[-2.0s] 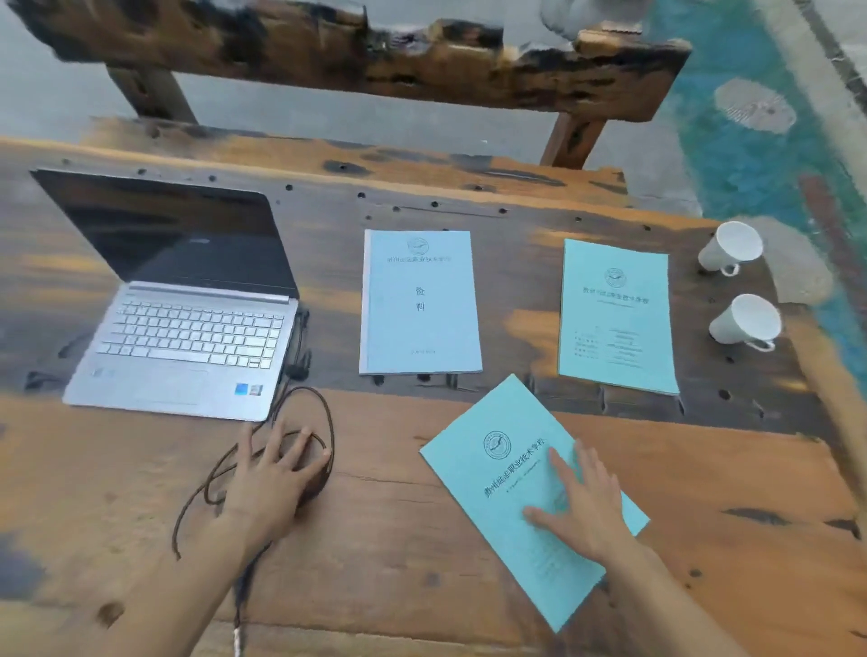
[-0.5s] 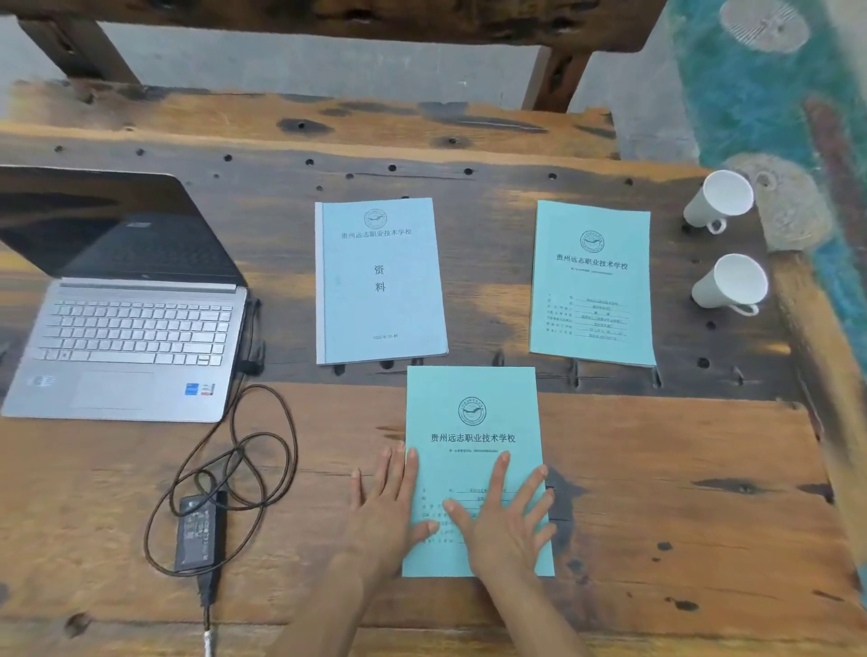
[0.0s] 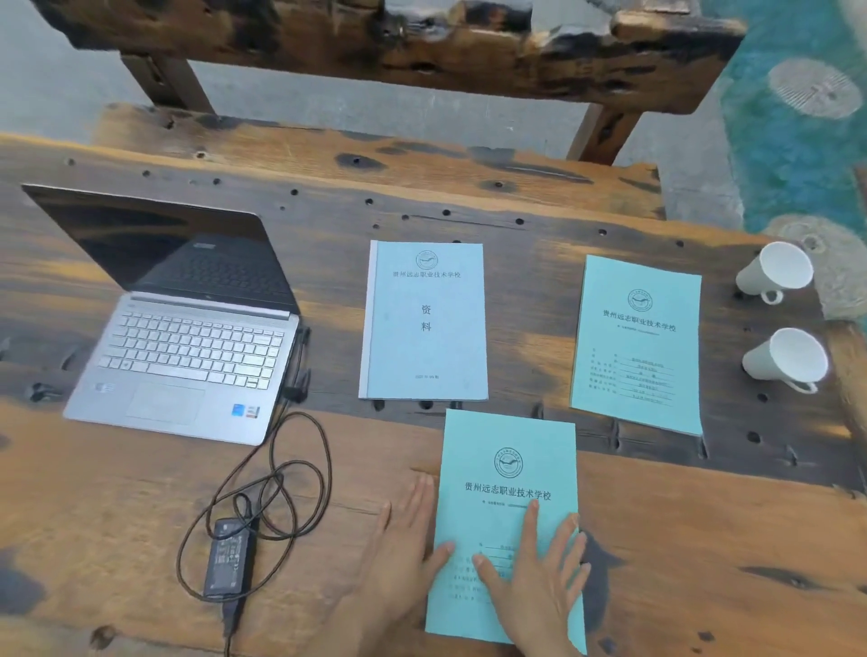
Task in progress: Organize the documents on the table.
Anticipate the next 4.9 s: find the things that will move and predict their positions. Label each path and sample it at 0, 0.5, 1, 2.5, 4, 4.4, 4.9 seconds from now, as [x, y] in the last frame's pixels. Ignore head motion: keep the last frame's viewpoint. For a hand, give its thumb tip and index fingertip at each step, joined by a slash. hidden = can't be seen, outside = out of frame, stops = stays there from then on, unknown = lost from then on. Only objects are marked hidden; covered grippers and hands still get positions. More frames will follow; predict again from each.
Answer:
green booklet: [508, 526] [502, 490] [502, 490] hidden hidden hidden hidden
light blue booklet with white spine: [424, 320] [424, 317] [424, 294] [512, 525] [458, 432] [455, 414] [453, 417]
left hand: [451, 537]/[426, 474] [380, 363]/[350, 339] [388, 334]/[383, 298] [451, 568]/[443, 536] [394, 468]/[390, 452] [390, 448]/[393, 428] [387, 451]/[393, 431]
right hand: [475, 547]/[546, 502] [455, 391]/[482, 362] [458, 357]/[477, 349] [573, 568]/[571, 535] [512, 482]/[516, 461] [505, 461]/[512, 443] [501, 467]/[506, 447]

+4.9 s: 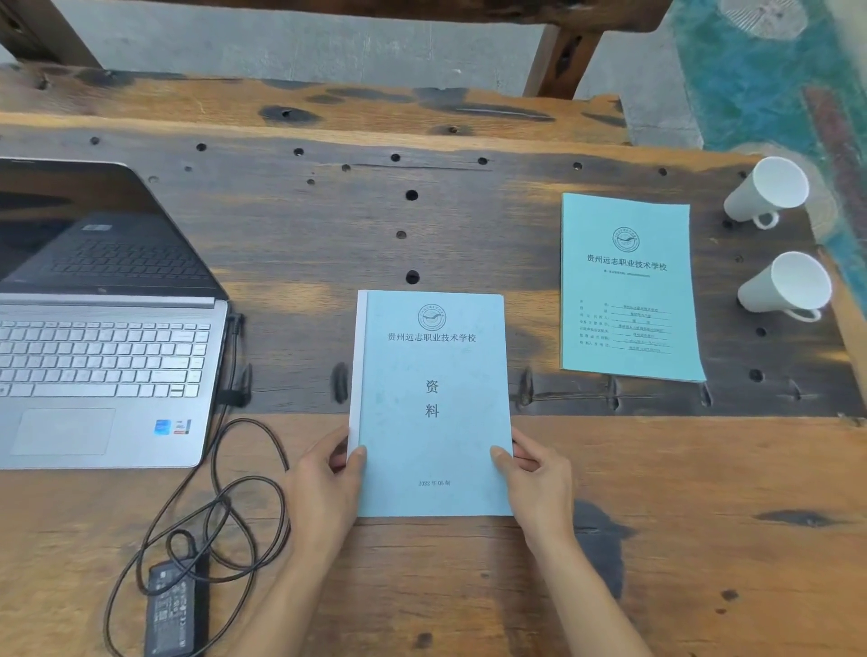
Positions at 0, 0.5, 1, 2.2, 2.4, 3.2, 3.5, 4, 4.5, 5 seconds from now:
green booklet: [629, 284] [629, 284] [627, 290] [459, 389] [437, 399] [433, 400] stops
left hand: [358, 452]/[362, 428] [395, 418]/[378, 386] [570, 345]/[548, 322] [401, 453]/[394, 408] [372, 467]/[372, 423] [358, 471]/[363, 440] [357, 469]/[360, 441] [366, 447]/[356, 415] [661, 362]/[632, 330] [790, 300]/[765, 278]
right hand: [494, 451]/[498, 428] [553, 414]/[560, 401] [689, 359]/[695, 339] [530, 429]/[531, 398] [503, 439]/[507, 409] [510, 440]/[509, 410] [503, 445]/[501, 414] [521, 441]/[533, 413] [804, 357]/[799, 344] [836, 278]/[817, 260]

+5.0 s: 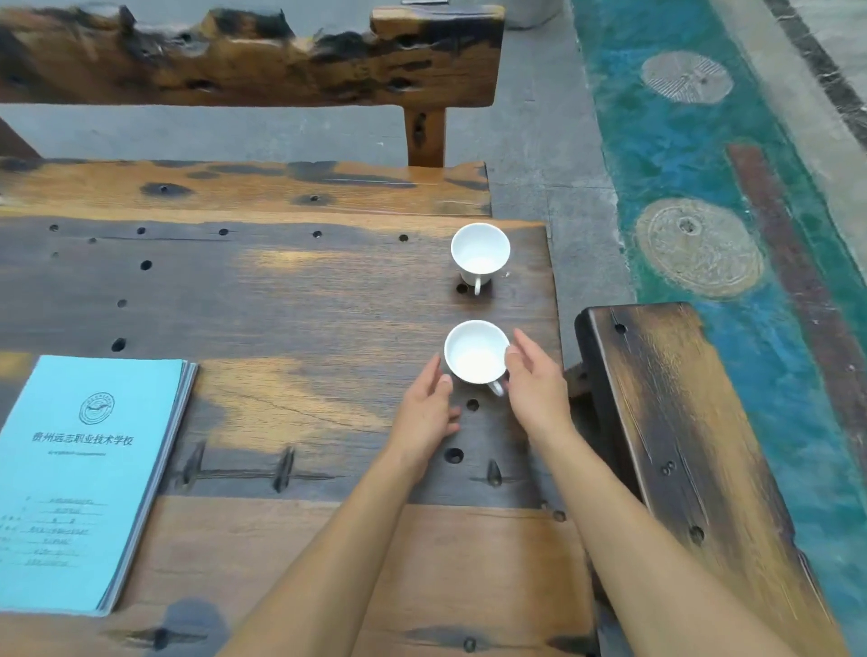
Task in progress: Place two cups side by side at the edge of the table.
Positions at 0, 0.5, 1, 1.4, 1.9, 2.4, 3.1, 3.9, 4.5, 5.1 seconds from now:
white cup with handle: [477, 355] [465, 369] [408, 440] [366, 588] outside outside outside stops
left hand: [447, 374]/[443, 349] [440, 376]/[448, 358] [378, 456]/[393, 425] [326, 615]/[347, 570] outside outside outside [452, 441]/[418, 417] [449, 259]/[442, 270] [449, 250]/[455, 262]
right hand: [512, 349]/[513, 329] [493, 358]/[479, 339] [448, 429]/[425, 412] [409, 583]/[385, 553] outside outside outside [582, 436]/[587, 397] [507, 283]/[537, 243] [468, 277]/[489, 219]

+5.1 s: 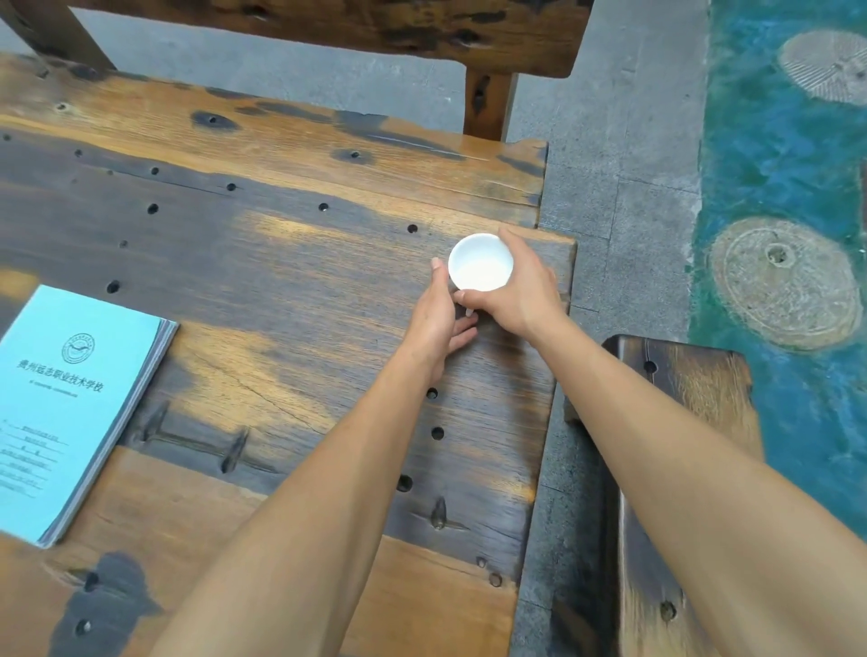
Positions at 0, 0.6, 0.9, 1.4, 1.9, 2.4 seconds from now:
white cup with handle: [480, 267] [435, 334] [387, 454] outside outside outside
left hand: [441, 260]/[454, 270] [371, 335]/[405, 331] [303, 473]/[350, 448] outside outside outside
right hand: [458, 294]/[503, 228] [404, 371]/[455, 293] [354, 501]/[410, 401] outside outside outside

